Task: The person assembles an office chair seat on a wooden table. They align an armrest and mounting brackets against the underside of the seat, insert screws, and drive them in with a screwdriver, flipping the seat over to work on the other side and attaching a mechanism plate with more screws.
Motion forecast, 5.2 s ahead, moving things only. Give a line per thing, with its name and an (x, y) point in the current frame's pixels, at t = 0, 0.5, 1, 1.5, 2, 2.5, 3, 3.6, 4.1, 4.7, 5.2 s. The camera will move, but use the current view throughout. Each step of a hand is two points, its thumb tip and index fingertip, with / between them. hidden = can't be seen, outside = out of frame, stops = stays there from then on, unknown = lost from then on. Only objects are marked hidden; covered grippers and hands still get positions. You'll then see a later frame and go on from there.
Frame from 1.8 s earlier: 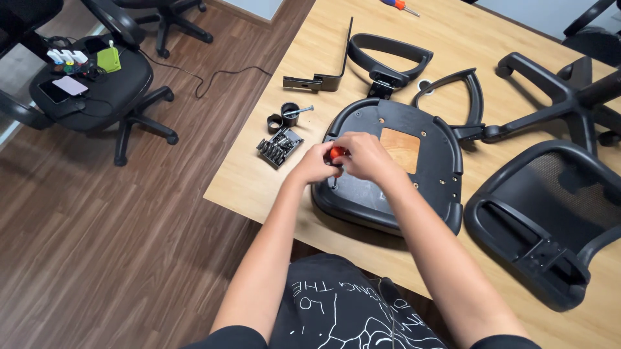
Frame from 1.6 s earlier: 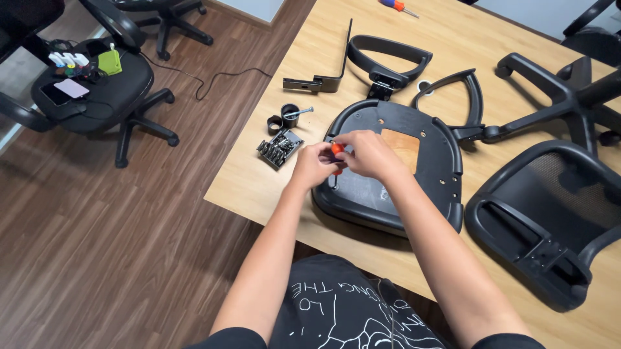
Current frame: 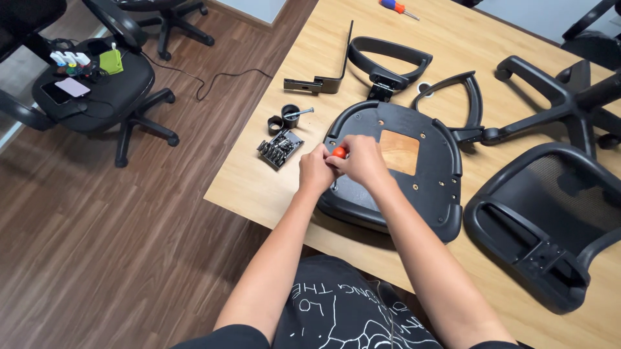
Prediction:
orange and blue screwdriver: (339, 154) (343, 157) (342, 156) (340, 163) (343, 141) (339, 129) (374, 145) (425, 171) (466, 181) (535, 155) (538, 155)
black plastic seat cover: (393, 174) (393, 174) (393, 174) (393, 174) (393, 174) (393, 174) (393, 174) (392, 170) (398, 167) (439, 123) (429, 134)
left hand: (341, 164)/(328, 159) (346, 171)/(339, 155) (344, 169)/(339, 151) (332, 191)/(332, 182) (322, 164)/(321, 158) (284, 142)/(285, 139) (293, 136)/(290, 139) (328, 150)/(310, 150) (333, 151)/(312, 148) (338, 94)/(333, 100) (341, 108)/(341, 91)
right hand: (330, 161)/(344, 151) (333, 163)/(336, 145) (337, 167)/(328, 149) (342, 162)/(340, 146) (349, 140)/(349, 120) (352, 121)/(358, 113) (393, 141)/(392, 141) (427, 184)/(424, 163) (459, 176)/(463, 179) (525, 148)/(519, 149) (516, 152)/(530, 141)

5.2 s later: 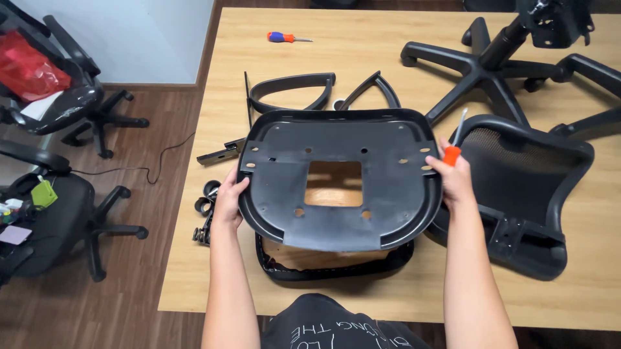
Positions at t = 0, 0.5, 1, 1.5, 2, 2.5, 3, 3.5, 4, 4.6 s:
orange and blue screwdriver: (452, 153) (431, 181) (394, 177) (374, 150) (370, 151) (365, 160) (359, 175) (350, 161) (343, 111) (359, 85)
black plastic seat cover: (336, 177) (329, 183) (311, 125) (321, 67) (323, 47) (335, 57) (335, 57) (335, 57) (331, 52) (347, 43)
wooden seat base with black trim: (334, 264) (334, 264) (334, 264) (334, 264) (334, 264) (334, 264) (341, 207) (344, 220) stops
black loop armrest with bracket: (291, 95) (291, 95) (291, 95) (291, 95) (291, 95) (291, 95) (291, 95) (291, 95) (299, 107) (305, 77)
left hand: (248, 179)/(246, 160) (246, 182)/(240, 161) (247, 154)/(233, 135) (286, 98)/(264, 86) (293, 75)/(279, 72) (300, 93)/(290, 90) (288, 173)/(274, 162) (291, 131)/(290, 138) (303, 120)/(302, 129) (300, 90)/(303, 98)
right hand: (430, 158)/(442, 139) (415, 181)/(415, 184) (381, 169)/(380, 173) (361, 145)/(364, 139) (359, 150)/(359, 145) (354, 158)/(354, 157) (350, 177)/(355, 170) (341, 162)/(348, 155) (338, 115)/(346, 108) (356, 86)/(361, 83)

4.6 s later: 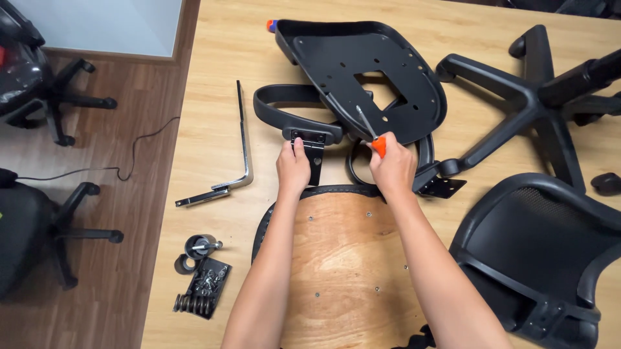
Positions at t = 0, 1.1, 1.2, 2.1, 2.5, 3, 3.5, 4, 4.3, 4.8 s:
orange and blue screwdriver: (378, 145) (368, 186) (365, 191) (363, 296) (385, 304) outside outside outside outside outside
black plastic seat cover: (367, 82) (354, 133) stops
black loop armrest with bracket: (306, 122) outside outside outside outside outside outside outside outside outside
left hand: (297, 138)/(300, 144) (241, 206)/(240, 214) (244, 210)/(243, 220) (296, 295)/(300, 286) (303, 314)/(305, 309) (347, 310)/(338, 312) (354, 310)/(348, 304) (350, 313)/(342, 311) (352, 309)/(343, 309) (344, 296)/(336, 302)
right hand: (374, 146)/(381, 143) (356, 191)/(364, 182) (353, 197)/(359, 187) (345, 301)/(357, 270) (380, 324)/(389, 286) outside/(455, 335) outside outside outside outside

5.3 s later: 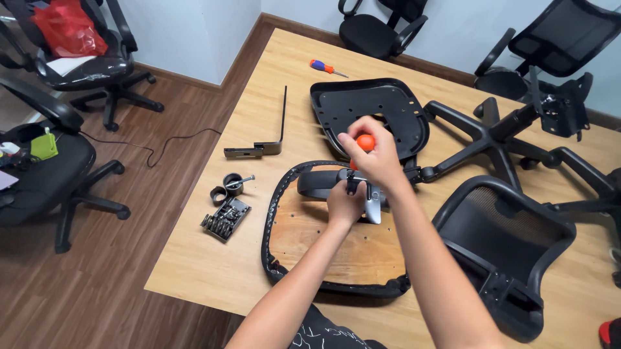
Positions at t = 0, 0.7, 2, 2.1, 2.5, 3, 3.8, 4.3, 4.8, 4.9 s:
orange and blue screwdriver: (362, 148) (363, 154) (359, 148) (360, 148) (363, 146) (362, 143) (378, 145) (375, 145) (378, 145) (381, 146)
left hand: (364, 183)/(358, 194) (364, 178)/(360, 191) (363, 177)/(359, 186) (363, 177)/(359, 185) (363, 177)/(360, 186) (362, 180)/(343, 164) (377, 175)/(353, 167) stops
right hand: (341, 137)/(351, 140) (358, 136)/(363, 132) (342, 152)/(354, 135) (348, 145)/(357, 134) (346, 153)/(353, 136) (359, 142)/(356, 127) (376, 143)/(381, 119) (368, 147)/(380, 119) (371, 148)/(376, 124) (377, 148)/(378, 129)

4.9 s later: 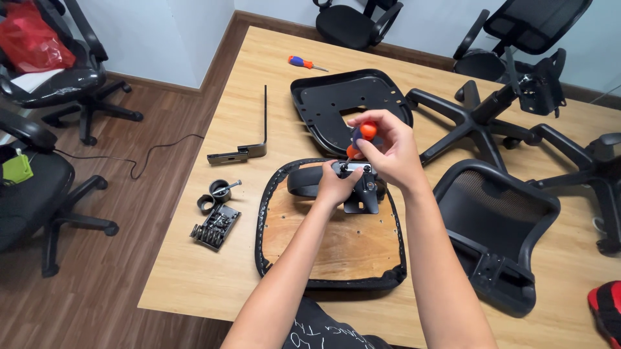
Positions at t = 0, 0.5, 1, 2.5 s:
right hand: (356, 143)/(356, 123) (359, 136)/(353, 120) (343, 135)/(353, 124) (346, 134)/(354, 108)

